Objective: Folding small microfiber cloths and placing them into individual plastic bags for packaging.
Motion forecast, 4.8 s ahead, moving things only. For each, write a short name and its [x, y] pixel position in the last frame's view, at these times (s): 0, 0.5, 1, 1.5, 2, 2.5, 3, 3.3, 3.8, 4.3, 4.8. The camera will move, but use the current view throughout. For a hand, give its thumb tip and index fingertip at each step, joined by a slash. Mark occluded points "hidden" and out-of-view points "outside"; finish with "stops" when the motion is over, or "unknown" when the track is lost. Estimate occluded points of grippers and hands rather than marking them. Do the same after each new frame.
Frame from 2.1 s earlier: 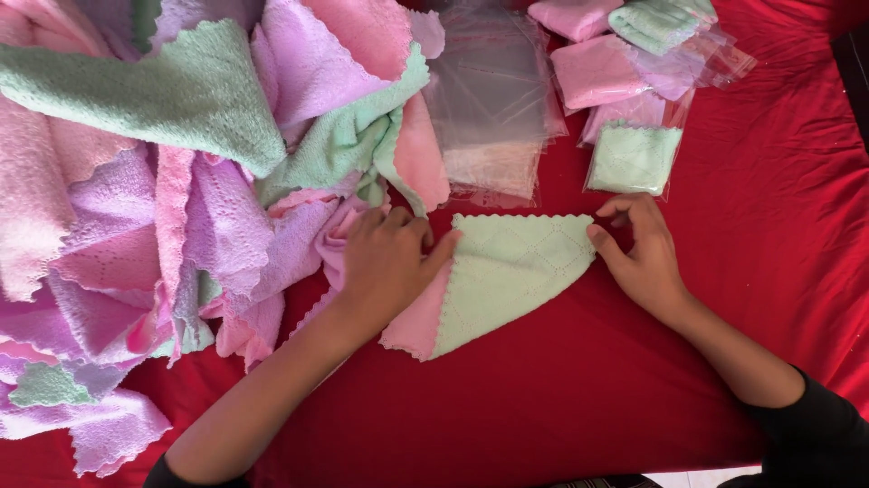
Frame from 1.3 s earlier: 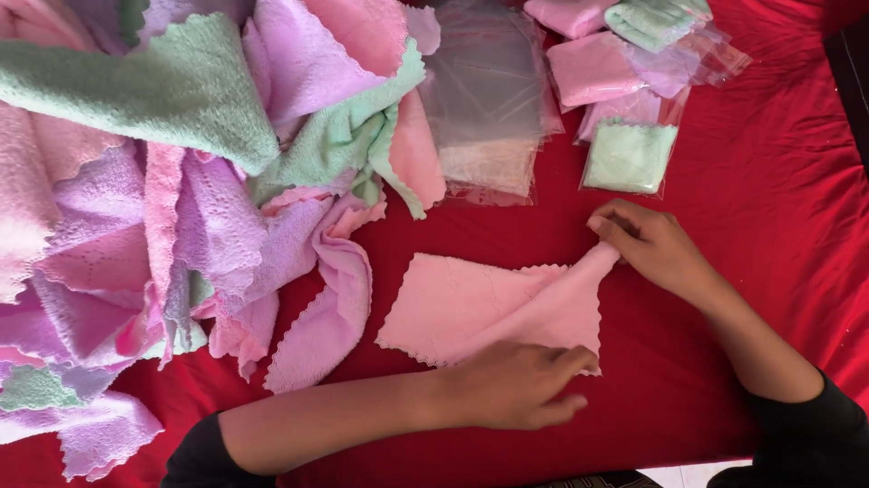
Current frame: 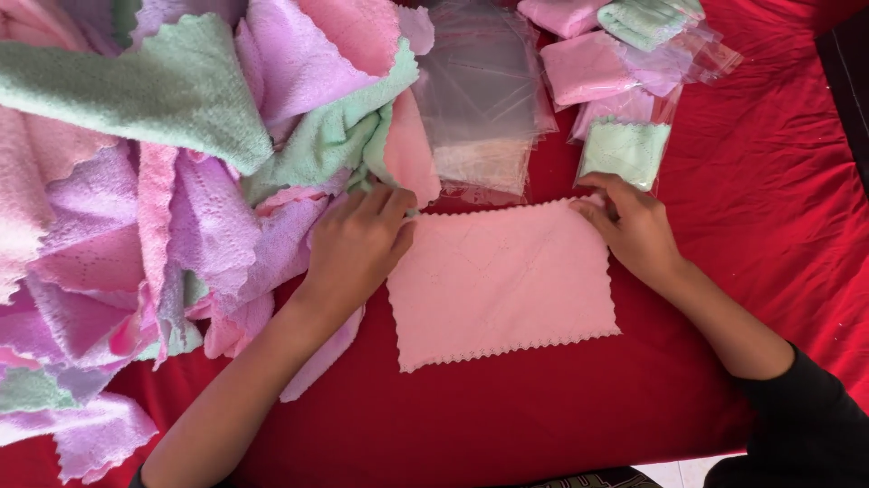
green and pink microfiber cloth: [500, 285] [496, 281] [497, 296] [497, 296] [516, 297] [542, 293] [543, 295] [517, 298] [506, 292] [512, 300] [504, 264]
left hand: [405, 221]/[408, 208] [444, 373]/[447, 354] [474, 334]/[482, 306] [428, 273]/[412, 230] [485, 267]/[466, 241] [553, 297]/[539, 270] [532, 329]/[515, 253] [508, 245]/[503, 236] [490, 231]/[480, 215] [514, 314]/[524, 256] [507, 350]/[501, 243]
right hand: [580, 205]/[583, 183] [561, 354]/[560, 332] [559, 315]/[538, 294] [540, 273]/[526, 230] [543, 272]/[528, 230] [591, 243]/[596, 233] [578, 293]/[592, 285] [528, 286]/[528, 269] [513, 369]/[488, 351] [555, 344]/[530, 337] [545, 274]/[540, 248]

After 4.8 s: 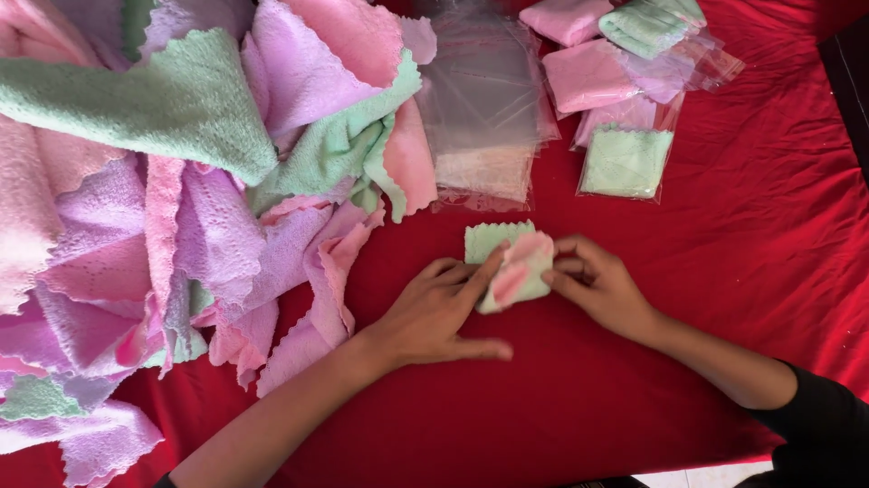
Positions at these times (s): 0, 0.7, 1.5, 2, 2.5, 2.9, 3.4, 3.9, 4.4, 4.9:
green and pink microfiber cloth: [506, 267] [506, 272] [500, 274] [500, 274] [500, 272] [502, 272] [507, 278] [524, 282] [583, 226] [536, 271]
clear plastic bag: hidden hidden [476, 252] [482, 259] [434, 218] [477, 328] [470, 343] [452, 359] [477, 319] [475, 336]
left hand: [509, 353]/[503, 247] [511, 306]/[535, 273] [411, 218]/[484, 216] [472, 252]/[473, 221] [410, 215]/[426, 186] [489, 286]/[495, 238] [478, 302]/[454, 256] [487, 339]/[486, 320] [481, 297]/[487, 283] [490, 295]/[492, 280]
right hand: [547, 278]/[542, 252] [541, 265]/[536, 256] [555, 266]/[538, 262] [530, 233]/[520, 207] [514, 264]/[514, 232] [515, 267]/[512, 234] [522, 280]/[517, 236] [518, 283]/[527, 237] [591, 225]/[601, 194] [549, 277]/[566, 238]

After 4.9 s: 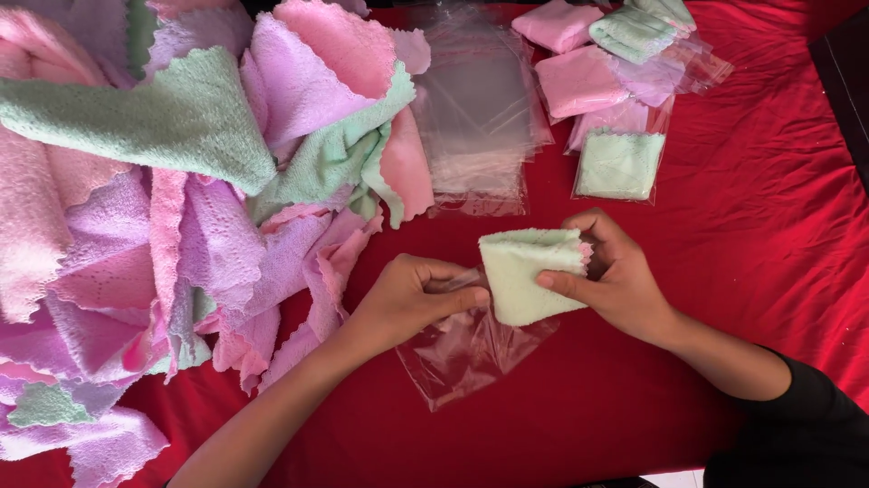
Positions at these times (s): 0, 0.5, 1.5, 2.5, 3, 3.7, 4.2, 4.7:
green and pink microfiber cloth: [532, 274] [523, 274] [560, 224] [526, 272] [497, 258] [495, 269] [496, 277] [496, 257]
clear plastic bag: [472, 339] [458, 319] [460, 230] [436, 260] [417, 251] [433, 256] [429, 259] [437, 251]
left hand: [486, 299]/[489, 283] [475, 284]/[483, 262] [463, 274]/[462, 227] [514, 301]/[507, 251] [475, 267]/[479, 228] [518, 294]/[496, 271] [515, 326]/[511, 281] [499, 290]/[478, 246]
right hand: [546, 279]/[561, 241] [532, 273]/[543, 240] [566, 217]/[553, 209] [525, 256]/[525, 245] [518, 257]/[506, 238] [508, 264]/[506, 254] [512, 297]/[507, 275] [514, 276]/[509, 261]

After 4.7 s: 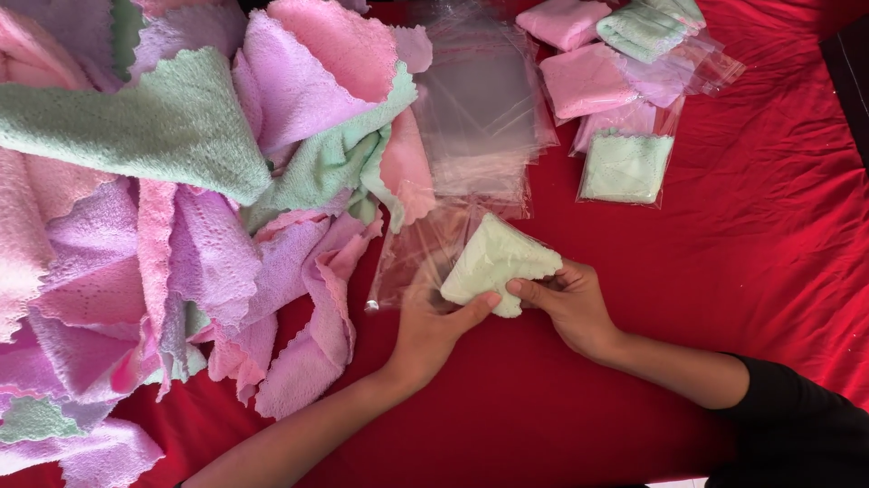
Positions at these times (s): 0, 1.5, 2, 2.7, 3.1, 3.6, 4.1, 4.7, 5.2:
green and pink microfiber cloth: [497, 263] [492, 257] [491, 256] [507, 241] [491, 278] [462, 269] [501, 281] [497, 318] [497, 318]
clear plastic bag: [437, 258] [442, 244] [449, 245] [497, 241] [481, 277] [479, 264] [526, 264] [480, 294] [480, 294]
left hand: [501, 299]/[479, 252] [501, 293]/[475, 226] [503, 298]/[482, 241] [441, 244]/[434, 209] [472, 279]/[473, 239] [474, 265]/[465, 228] [488, 276]/[480, 247] [503, 328]/[491, 264] [506, 333]/[489, 269]
right hand: [515, 281]/[510, 266] [516, 283]/[518, 267] [508, 291]/[512, 267] [518, 256]/[528, 248] [506, 282]/[509, 272] [532, 269]/[528, 244] [535, 253]/[530, 248] [496, 312]/[483, 246] [514, 304]/[516, 307]

